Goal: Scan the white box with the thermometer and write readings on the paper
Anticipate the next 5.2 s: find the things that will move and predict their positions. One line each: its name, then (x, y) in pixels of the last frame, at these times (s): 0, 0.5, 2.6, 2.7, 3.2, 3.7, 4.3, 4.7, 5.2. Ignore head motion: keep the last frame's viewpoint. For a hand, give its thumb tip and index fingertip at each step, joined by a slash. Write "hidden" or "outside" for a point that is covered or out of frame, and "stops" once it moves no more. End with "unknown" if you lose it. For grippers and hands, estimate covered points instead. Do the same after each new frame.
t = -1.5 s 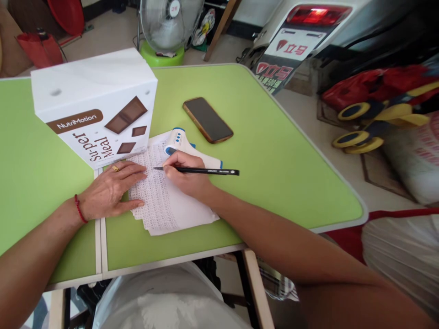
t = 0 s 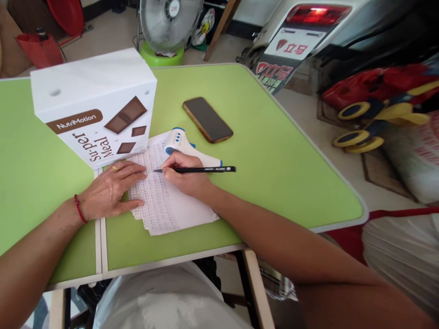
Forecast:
white NutriMotion box: (98, 108) (98, 108) (96, 119) (96, 121) (103, 125) (122, 137) stops
white and blue infrared thermometer: (188, 149) (188, 149) (179, 148) (179, 148) (180, 155) (157, 191) (155, 191) stops
black pen: (195, 170) (195, 171) (170, 193) stops
right hand: (164, 171)/(165, 173) (165, 171)/(167, 173) (184, 162)/(184, 145) (184, 161)/(185, 151) (164, 175)/(164, 168) (143, 206)/(147, 197) (139, 202)/(143, 201) stops

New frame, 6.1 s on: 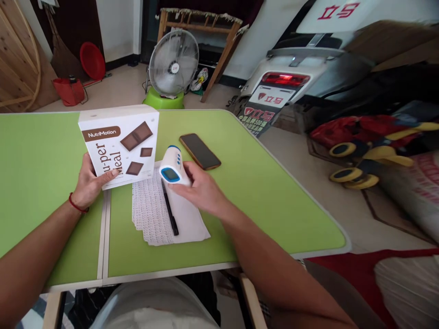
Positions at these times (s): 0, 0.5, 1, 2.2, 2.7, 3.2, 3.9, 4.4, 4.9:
white NutriMotion box: (121, 146) (115, 143) (110, 140) (115, 138) stops
white and blue infrared thermometer: (175, 169) (178, 170) (190, 170) stops
black pen: (169, 207) (169, 207) (177, 205) (192, 177) (187, 185) stops
left hand: (120, 173)/(106, 153) (117, 169)/(100, 148) (116, 167)/(78, 132) (156, 225)/(156, 196) (154, 221)/(154, 196) stops
right hand: (169, 186)/(171, 174) (177, 180)/(181, 175) (165, 191)/(159, 184) (168, 177)/(167, 178) (166, 184)/(166, 186) stops

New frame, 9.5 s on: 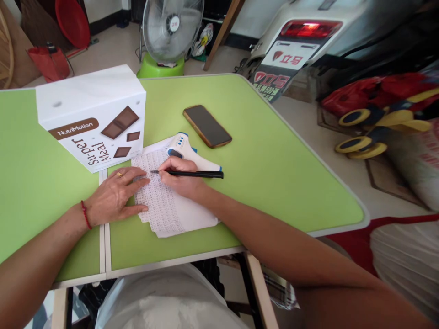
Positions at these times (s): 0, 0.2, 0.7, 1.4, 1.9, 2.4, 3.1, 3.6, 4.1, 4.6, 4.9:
white NutriMotion box: (95, 118) (95, 118) (95, 118) (95, 118) (95, 118) (100, 125) (105, 132) (120, 143) stops
white and blue infrared thermometer: (189, 152) (189, 152) (189, 152) (189, 152) (189, 152) (173, 153) (174, 166) (163, 184) (153, 190) (151, 192) (150, 193)
black pen: (188, 173) (188, 174) (190, 175) (190, 172) (190, 179) (164, 194) (164, 194) hidden hidden hidden hidden
right hand: (161, 173)/(160, 175) (161, 173)/(161, 174) (162, 174)/(162, 175) (163, 171)/(163, 173) (168, 164)/(159, 166) (176, 163)/(172, 150) (160, 191)/(162, 173) (149, 204)/(149, 195) (141, 203)/(144, 196) (136, 202)/(141, 199) (134, 202)/(140, 205)

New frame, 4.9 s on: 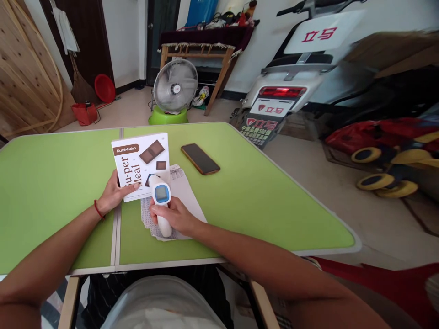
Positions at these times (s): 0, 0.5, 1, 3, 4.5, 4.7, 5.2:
white NutriMotion box: (141, 165) (140, 165) (141, 166) (120, 149) stops
white and blue infrared thermometer: (161, 199) (160, 199) (161, 201) (192, 179) stops
left hand: (140, 186)/(133, 172) (140, 187)/(135, 173) (140, 187)/(136, 174) (127, 178)/(89, 150) (156, 219)/(156, 202) stops
right hand: (149, 209)/(153, 213) (149, 209)/(152, 213) (148, 209)/(152, 212) (175, 184)/(171, 172) (166, 191)/(165, 192) stops

